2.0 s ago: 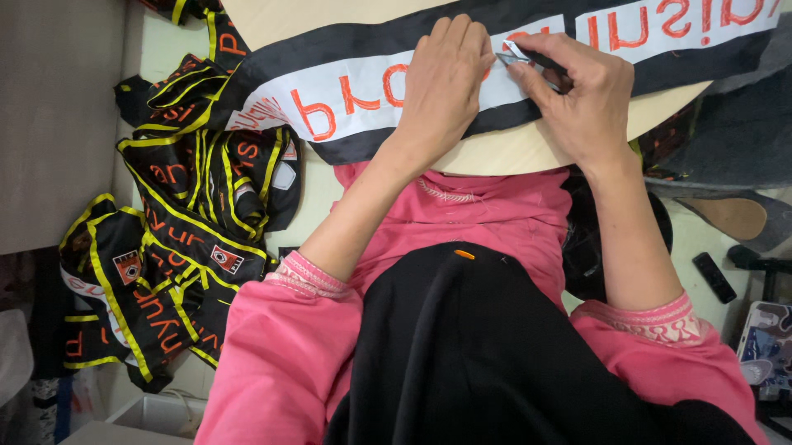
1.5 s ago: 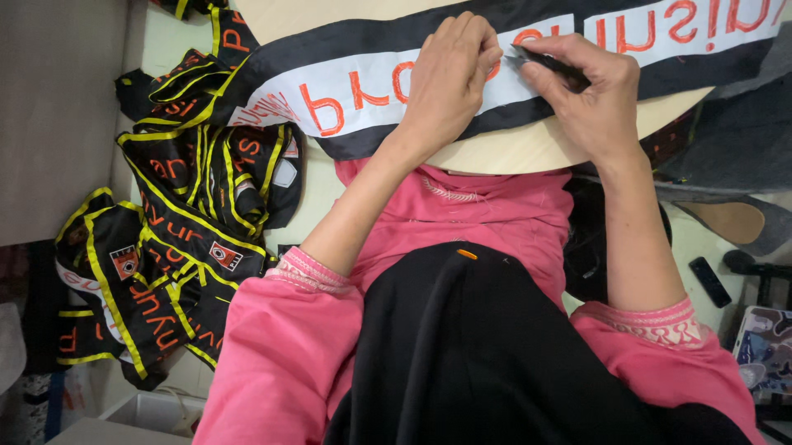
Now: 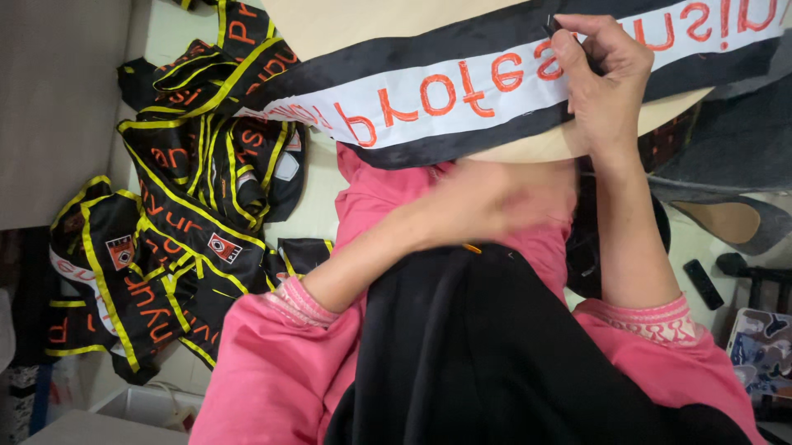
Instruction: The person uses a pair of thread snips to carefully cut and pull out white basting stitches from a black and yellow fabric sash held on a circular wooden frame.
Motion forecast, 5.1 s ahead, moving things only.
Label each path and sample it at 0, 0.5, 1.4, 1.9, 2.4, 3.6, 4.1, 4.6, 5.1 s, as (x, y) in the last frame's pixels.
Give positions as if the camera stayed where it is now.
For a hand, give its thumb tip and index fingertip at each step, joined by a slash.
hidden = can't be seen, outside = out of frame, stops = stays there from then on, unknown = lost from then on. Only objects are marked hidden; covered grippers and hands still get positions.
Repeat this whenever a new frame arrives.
black sash with white backing and orange lettering: (495, 89) (528, 89) (507, 99) (525, 100) (570, 79) (545, 71) (545, 75) (508, 81) (521, 92)
black thread snips: (559, 30) (562, 33) (595, 60) (568, 41) (627, 16) (616, 54) (608, 53) (560, 72) (564, 72)
left hand: (550, 184)/(569, 162) (523, 71)/(510, 73) (474, 81)/(458, 88) (495, 88)/(522, 53) (561, 50)/(556, 45) outside (563, 42)/(568, 28) (496, 89)/(480, 73) (499, 69)/(502, 68)
right hand: (560, 32)/(555, 25) (558, 34)/(557, 25) (575, 53)/(574, 45) (563, 35)/(557, 24) (614, 13)/(608, 4) (596, 47)/(601, 38) (582, 35)/(576, 35) (535, 72)/(543, 56) (540, 70)/(544, 60)

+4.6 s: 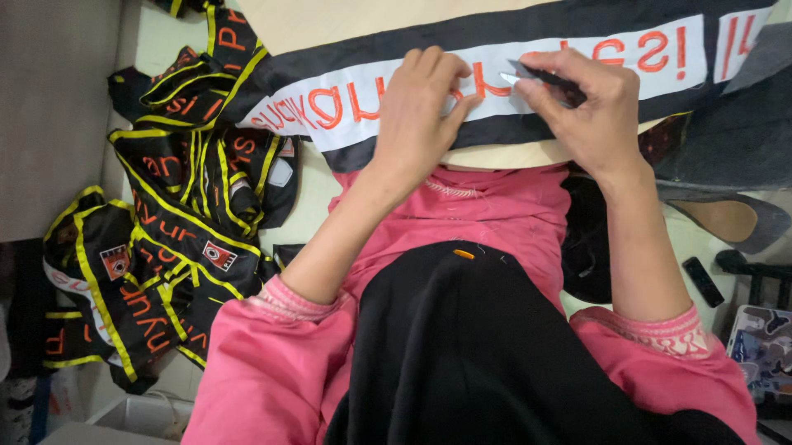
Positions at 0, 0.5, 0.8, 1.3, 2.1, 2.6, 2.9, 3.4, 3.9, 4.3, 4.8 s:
black sash with white backing and orange lettering: (493, 89) (507, 99) (505, 101) (501, 99) (485, 111) (462, 137) (464, 143) (462, 147) (449, 143) (429, 153) (428, 145)
black thread snips: (544, 79) (549, 78) (545, 78) (554, 88) (548, 86) (499, 125) (496, 118) (497, 130) (488, 130) (466, 132) (469, 125)
left hand: (481, 97)/(464, 82) (485, 75)/(488, 75) (500, 72)/(491, 80) (493, 62)/(485, 72) (453, 111)/(445, 104) (457, 108)/(450, 111) (462, 121)/(449, 111) (456, 118)/(446, 125) (453, 107)/(444, 113) (454, 102)/(451, 101) (445, 95)/(437, 97)
right hand: (520, 79)/(527, 63) (525, 77)/(529, 66) (521, 79)/(525, 67) (529, 82)/(528, 71) (525, 88)/(528, 70) (476, 126)/(482, 110) (476, 119)/(486, 108) (476, 132)/(480, 118) (469, 127)/(470, 120) (435, 131)/(442, 127) (445, 126)/(454, 119)

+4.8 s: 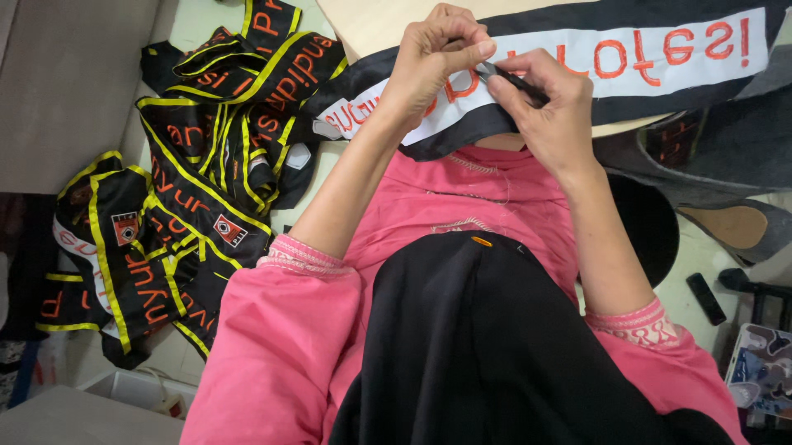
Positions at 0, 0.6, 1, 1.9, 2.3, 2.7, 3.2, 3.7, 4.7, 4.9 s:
black sash with white backing and orange lettering: (470, 99) (493, 99) (518, 108) (559, 111) (547, 109) (543, 97) (535, 116) stops
black thread snips: (512, 80) (568, 63) (569, 93) (598, 83) (594, 90) (599, 79) (568, 93) (571, 99) (569, 91) (569, 91)
left hand: (493, 48)/(485, 50) (557, 215)/(529, 205) (493, 93)/(508, 75) (554, 80)/(542, 76) (554, 67)/(545, 75) (541, 48)/(536, 55) (533, 96)/(520, 82) (521, 78)/(514, 80) (534, 81)/(524, 83) (529, 80)/(522, 88)
right hand: (490, 80)/(499, 74) (556, 50)/(559, 56) (555, 91)/(566, 83) (578, 82)/(587, 73) (576, 91)/(583, 78) (576, 72)/(579, 73) (551, 98)/(566, 90) (552, 97)/(565, 90) (554, 89)/(567, 79) (554, 90)/(567, 78)

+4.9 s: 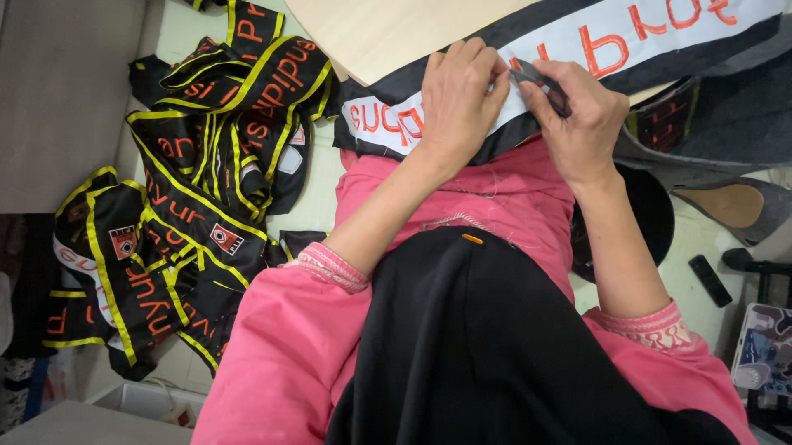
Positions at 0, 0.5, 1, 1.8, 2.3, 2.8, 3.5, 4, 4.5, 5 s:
black sash with white backing and orange lettering: (511, 105) (512, 104) (505, 108) (530, 91) (532, 86) (545, 89) (545, 92) (542, 89) (542, 87) (537, 82)
black thread snips: (540, 80) (542, 82) (539, 82) (573, 51) (583, 76) (583, 73) (583, 70) (585, 69) (583, 62) (591, 63)
left hand: (501, 71)/(494, 80) (500, 73)/(494, 81) (503, 64)/(499, 64) (514, 109)/(513, 76) (504, 84)/(525, 66) (541, 85)/(533, 66) (543, 68)/(526, 57) (539, 65)/(528, 54) (544, 54)/(532, 52) (540, 38)/(533, 43)
right hand: (523, 81)/(537, 68) (520, 80)/(527, 73) (514, 81)/(525, 74) (553, 38)/(561, 30) (554, 79)/(570, 70) (559, 74)/(574, 66) (558, 67)/(572, 62) (563, 66)/(575, 60) (564, 57)/(575, 55) (570, 57)/(574, 54)

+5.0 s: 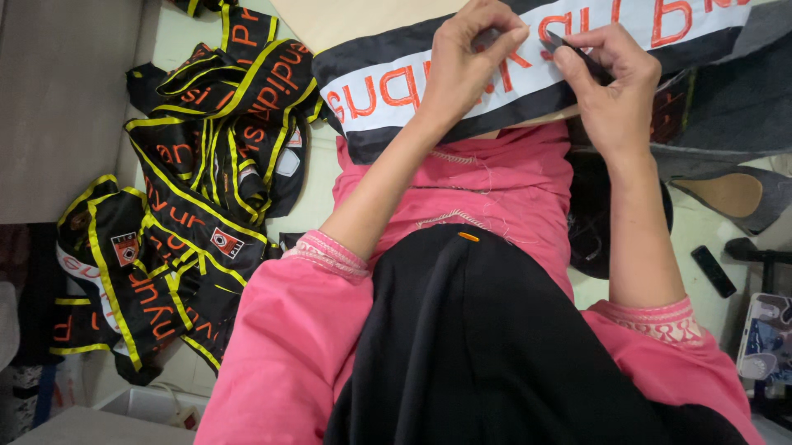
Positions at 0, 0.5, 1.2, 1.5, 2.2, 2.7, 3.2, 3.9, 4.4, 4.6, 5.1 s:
black sash with white backing and orange lettering: (526, 77) (522, 73) (524, 70) (491, 98) (508, 79) (494, 83) (489, 78) (484, 73) (485, 63) stops
black thread snips: (579, 56) (574, 45) (581, 38) (530, 77) (544, 60) (545, 63) (528, 93) (517, 92) (518, 83) (519, 83) (499, 96)
left hand: (527, 32)/(520, 38) (492, 40)/(477, 93) (492, 63)/(480, 65) (492, 55)/(480, 64) (527, 124)/(507, 90) (521, 162)/(528, 143) (483, 102)/(466, 93) (471, 86)/(464, 94) (479, 88)/(466, 94) (476, 85)/(465, 96) (464, 78)/(459, 86)
right hand: (558, 50)/(562, 47) (551, 35)/(559, 36) (559, 33)/(570, 29) (509, 83)/(520, 70) (524, 54)/(530, 52) (528, 51)/(532, 45) (506, 104)/(515, 84) (497, 103)/(508, 86) (499, 90)/(506, 78) (497, 89)/(503, 80) (474, 106)/(476, 89)

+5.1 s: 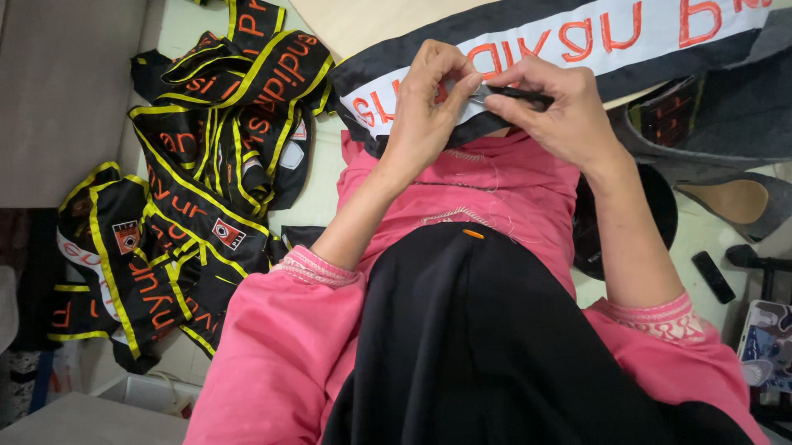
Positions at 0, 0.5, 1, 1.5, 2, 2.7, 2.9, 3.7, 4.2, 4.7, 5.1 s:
black sash with white backing and orange lettering: (497, 59) (495, 57) (472, 87) (479, 70) (462, 65) (450, 91) (466, 98) (467, 102) (469, 73) (465, 69) (481, 94)
black thread snips: (514, 94) (523, 84) (517, 66) (504, 94) (482, 86) (494, 81) (503, 77) (507, 82) (502, 87) (490, 96) (520, 67)
left hand: (480, 74)/(474, 82) (472, 71)/(468, 78) (528, 196)/(492, 198) (451, 98)/(439, 98) (448, 88)/(444, 98) (421, 71)/(419, 79) (448, 91)/(437, 92) (450, 85)/(444, 96) (460, 91)/(446, 103) (452, 85)/(444, 96) (468, 99)/(449, 99)
right hand: (488, 104)/(490, 87) (500, 93)/(505, 81) (494, 68)/(500, 61) (485, 103)/(495, 87) (462, 90)/(472, 84) (476, 86)/(481, 76) (482, 79)/(485, 68) (482, 93)/(488, 78) (481, 96)/(488, 82) (462, 107)/(464, 96) (503, 67)/(506, 61)

